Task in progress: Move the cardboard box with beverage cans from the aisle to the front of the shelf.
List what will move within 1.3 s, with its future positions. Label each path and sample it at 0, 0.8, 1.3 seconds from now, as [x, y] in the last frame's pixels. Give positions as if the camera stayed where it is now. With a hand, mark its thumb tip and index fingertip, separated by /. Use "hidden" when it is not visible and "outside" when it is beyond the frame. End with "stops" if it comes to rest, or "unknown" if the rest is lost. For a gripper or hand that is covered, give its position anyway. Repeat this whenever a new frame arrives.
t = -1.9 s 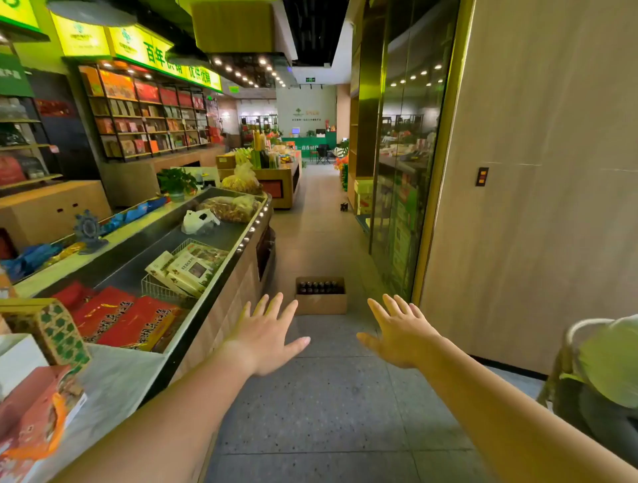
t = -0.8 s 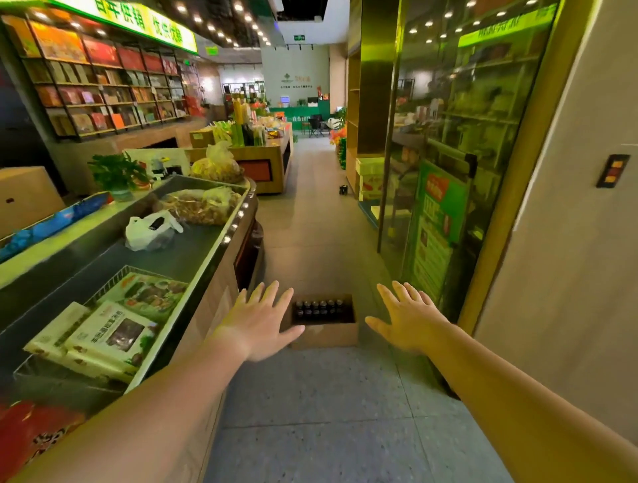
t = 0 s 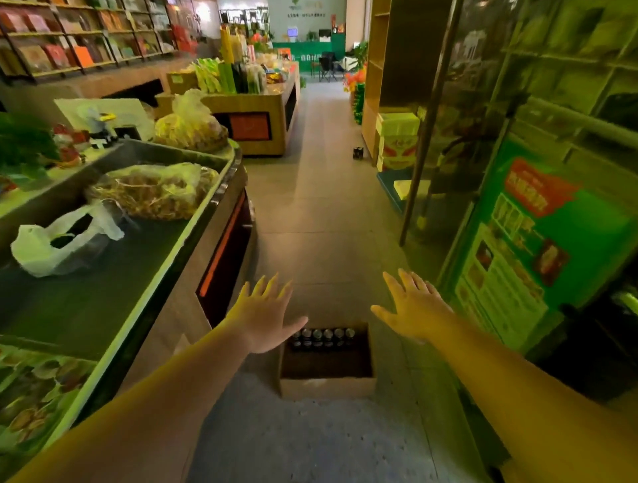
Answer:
left hand: [307, 310]/[292, 271] [312, 309]/[295, 293] [302, 346]/[282, 334]
right hand: [370, 299]/[385, 265] [356, 305]/[368, 294] [355, 343]/[374, 336]

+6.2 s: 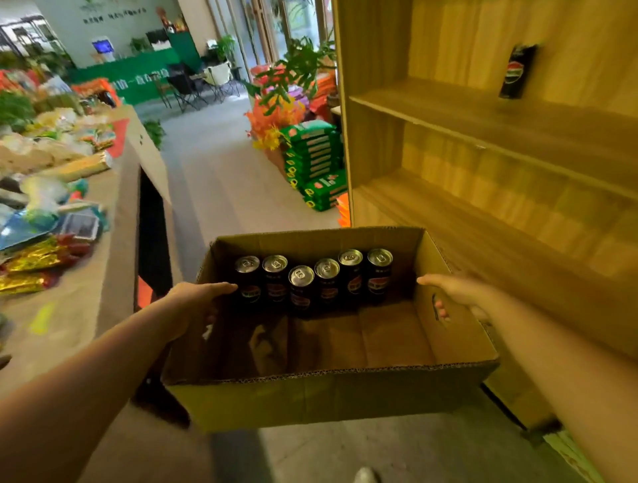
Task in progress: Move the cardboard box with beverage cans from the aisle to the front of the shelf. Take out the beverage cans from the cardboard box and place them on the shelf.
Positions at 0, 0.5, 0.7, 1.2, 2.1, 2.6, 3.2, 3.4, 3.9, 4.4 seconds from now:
open cardboard box: [324, 324] [334, 246] [340, 241] [361, 282] [372, 317] [369, 318] [374, 324] stops
black Pepsi can: [248, 279] [248, 279] [248, 279] [248, 279] [248, 279] [248, 279] [248, 279] [372, 291] [370, 273] [372, 187]
black Pepsi can: [379, 272] [379, 272] [379, 272] [379, 272] [379, 272] [379, 272] [379, 272] [377, 297] [370, 266] [347, 129]
left hand: [242, 284]/[226, 296] [296, 213]/[286, 221] [314, 209]/[307, 215] [345, 249]/[339, 251] [360, 287]/[354, 288] [360, 290]/[361, 277] [368, 301]/[371, 292] [371, 299]/[374, 290] [370, 280]/[372, 270] [373, 191]/[379, 181]
right hand: [414, 278]/[430, 280] [401, 242]/[417, 255] [397, 249]/[402, 260] [398, 301]/[402, 312] [397, 337]/[397, 349] [399, 332]/[414, 343] [395, 333]/[412, 337] [397, 333]/[411, 335] [396, 313]/[408, 315] [397, 219]/[409, 214]

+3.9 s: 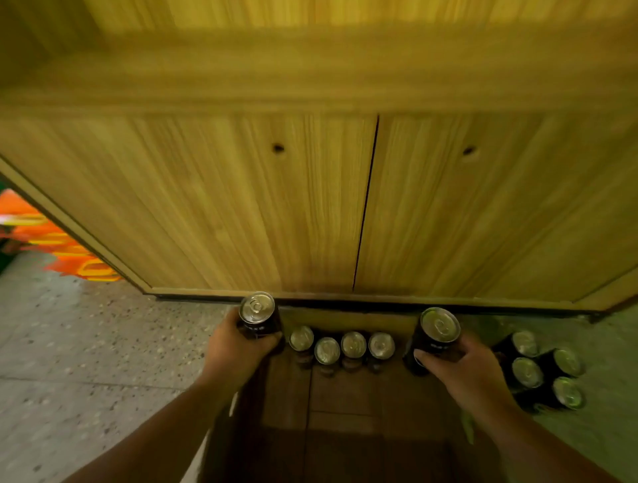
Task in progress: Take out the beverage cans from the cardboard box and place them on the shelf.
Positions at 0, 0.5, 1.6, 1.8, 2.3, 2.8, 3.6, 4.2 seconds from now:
black Pepsi can: [261, 321] hidden hidden hidden hidden hidden outside outside
black Pepsi can: [433, 339] hidden hidden hidden hidden hidden outside outside

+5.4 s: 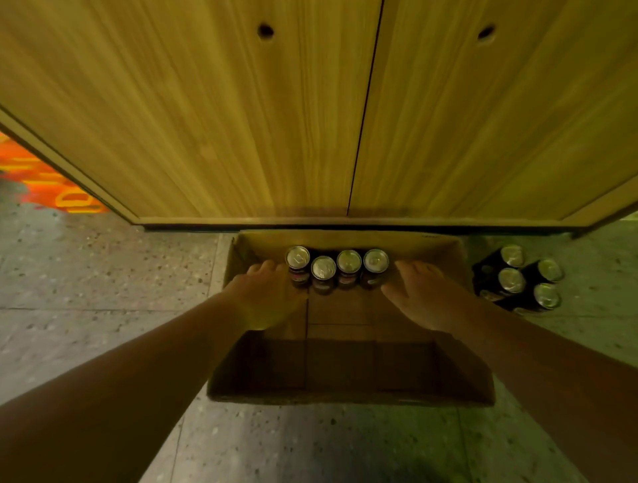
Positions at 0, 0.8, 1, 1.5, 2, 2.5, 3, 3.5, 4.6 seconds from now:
black Pepsi can: [299, 266] [299, 262] [294, 257] outside hidden hidden hidden hidden hidden
black Pepsi can: [374, 269] [377, 265] [383, 260] outside hidden hidden hidden hidden hidden
left hand: [307, 291]/[289, 266] [311, 281]/[298, 255] [305, 278]/[292, 250] outside unknown
right hand: [383, 283]/[398, 259] [363, 283]/[374, 264] [368, 278]/[380, 261] outside unknown

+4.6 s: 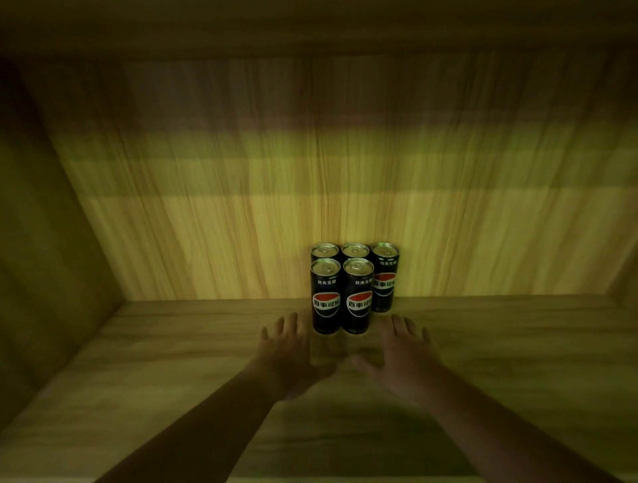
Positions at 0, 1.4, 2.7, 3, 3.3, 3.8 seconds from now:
left hand: [342, 365]/[312, 308] outside outside outside outside outside
right hand: [351, 354]/[379, 312] outside outside outside outside outside

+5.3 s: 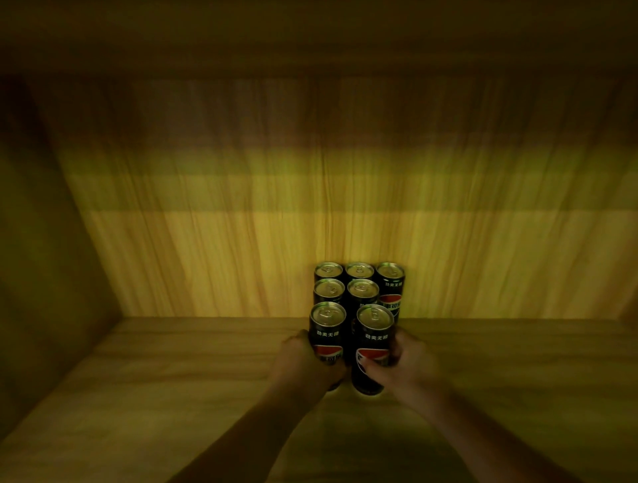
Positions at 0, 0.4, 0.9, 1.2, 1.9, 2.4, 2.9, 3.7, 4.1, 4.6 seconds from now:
left hand: [348, 369]/[328, 341] [347, 363]/[325, 336] [346, 383]/[321, 338] [345, 417]/[314, 355] outside outside outside outside outside outside
right hand: [359, 369]/[372, 339] [352, 361]/[369, 325] [356, 378]/[378, 331] [368, 399]/[392, 347] outside outside outside outside outside outside

